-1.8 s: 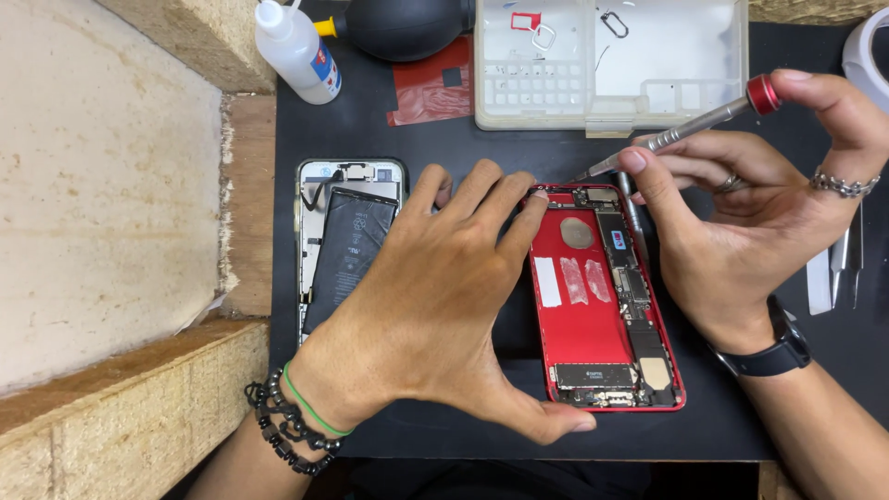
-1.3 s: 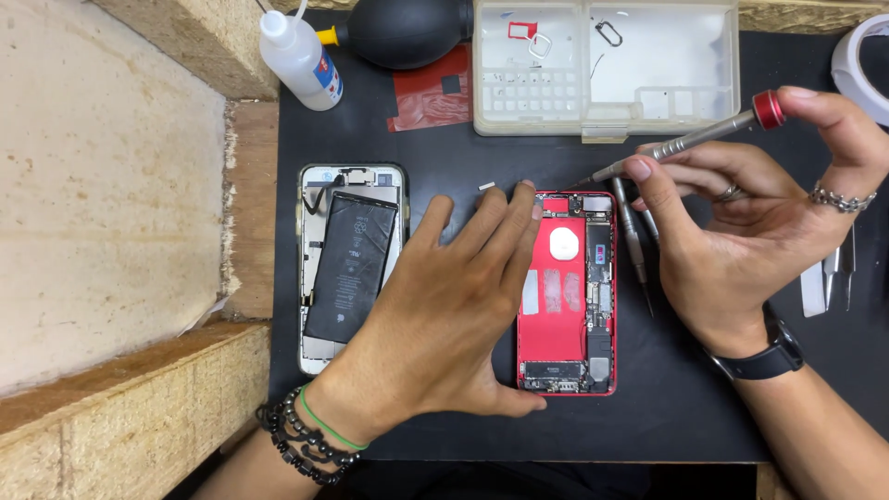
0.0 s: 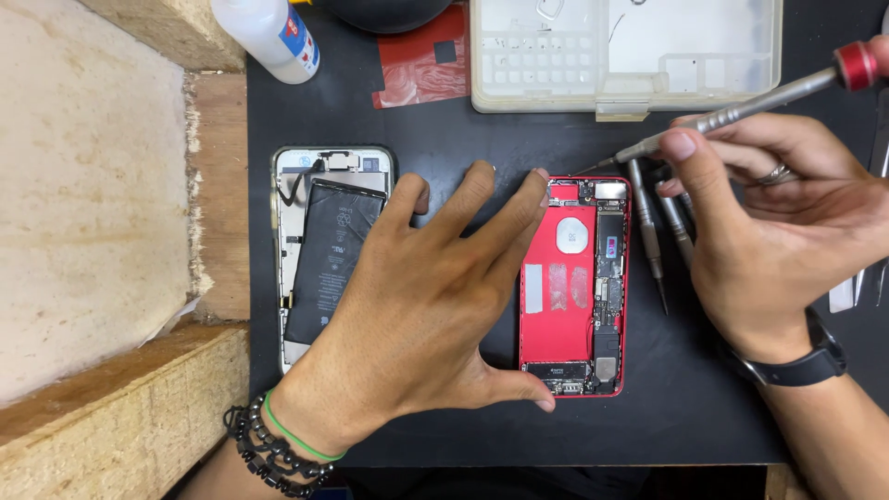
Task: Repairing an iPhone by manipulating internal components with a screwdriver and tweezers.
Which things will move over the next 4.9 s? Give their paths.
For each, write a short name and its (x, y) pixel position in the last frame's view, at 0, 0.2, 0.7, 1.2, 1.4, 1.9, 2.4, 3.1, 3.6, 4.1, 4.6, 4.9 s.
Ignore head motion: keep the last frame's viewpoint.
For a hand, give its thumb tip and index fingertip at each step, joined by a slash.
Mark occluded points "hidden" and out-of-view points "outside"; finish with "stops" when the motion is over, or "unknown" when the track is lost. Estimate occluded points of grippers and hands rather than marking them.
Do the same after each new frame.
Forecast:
red iPhone housing: (572, 286) (572, 286) (572, 286) (572, 286) (572, 286) (572, 286) (572, 286) (572, 286) (572, 286) (572, 286) (588, 302) (598, 304)
silver screwdriver with red cap: (729, 114) (754, 101) (775, 123) (759, 133) (763, 134) (778, 149) (778, 167) (736, 121) (728, 120) (710, 129) (704, 139) (686, 147)
left hand: (562, 415)/(528, 203) (576, 416)/(535, 209) (592, 275)/(581, 245) (573, 259)/(576, 254) (570, 258)/(576, 254) (572, 256)/(571, 256) (566, 257)/(567, 253) (533, 264)/(529, 210) (558, 300)/(531, 210) (533, 425)/(539, 204) (568, 437)/(534, 206) (587, 453)/(532, 212)
right hand: (678, 120)/(711, 143) (715, 103)/(727, 148) (740, 145)/(737, 173) (721, 149)/(719, 192) (722, 149)/(722, 189) (725, 167)/(741, 174) (715, 173)/(735, 174) (692, 117)/(866, 65) (675, 119)/(860, 62) (655, 124)/(850, 71) (642, 135)/(838, 96) (627, 143)/(813, 119)

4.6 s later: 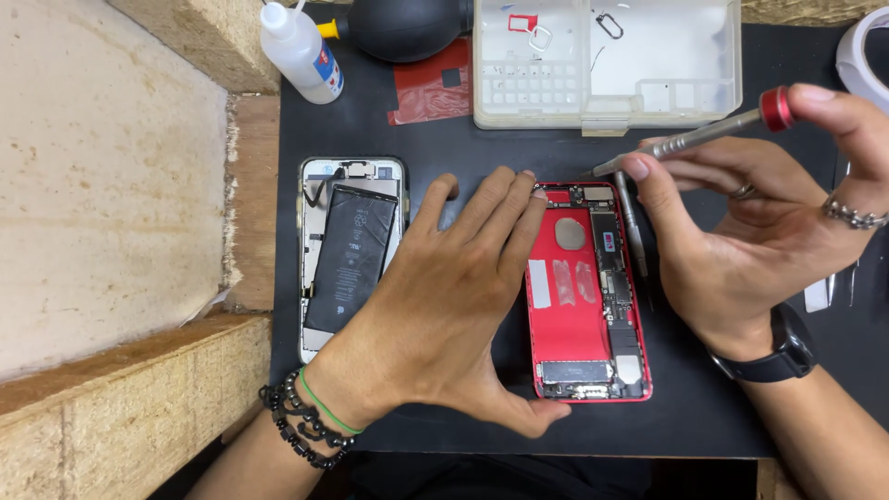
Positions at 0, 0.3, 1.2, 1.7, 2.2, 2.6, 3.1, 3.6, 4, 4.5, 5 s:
red iPhone housing: (585, 292) (593, 290) (605, 291) (611, 292) (614, 293) (614, 293) (611, 294) (613, 295) (617, 296) (619, 297) (622, 302)
silver screwdriver with red cap: (688, 140) (672, 148) (653, 176) (653, 175) (636, 174) (635, 176) (621, 194) (608, 210) (608, 215) (609, 214) (619, 208)
left hand: (567, 421)/(534, 203) (584, 431)/(532, 207) (590, 441)/(537, 203) (591, 446)/(541, 204) (590, 448)/(545, 202) (593, 444)/(543, 204) (588, 444)/(539, 210) (587, 445)/(542, 206) (593, 447)/(540, 214) (591, 446)/(539, 218) (590, 451)/(551, 211)
right hand: (633, 139)/(801, 99) (619, 147)/(780, 119) (603, 166)/(710, 165) (603, 168)/(636, 189) (595, 172)/(708, 158) (590, 174)/(720, 156) (576, 214)/(678, 195) (593, 232)/(641, 217) (593, 234)/(609, 208) (604, 224)/(614, 208) (610, 215)/(627, 178)

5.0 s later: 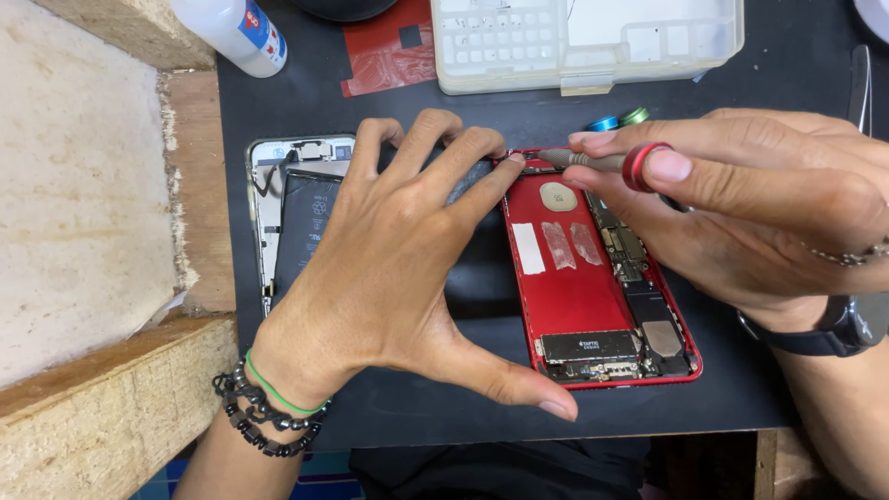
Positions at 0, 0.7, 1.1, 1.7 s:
silver screwdriver with red cap: (600, 162) (599, 161) (580, 185) (536, 198)
right hand: (591, 171)/(608, 128) (581, 152)/(609, 139) (598, 219)/(597, 198) (542, 214)/(536, 206)

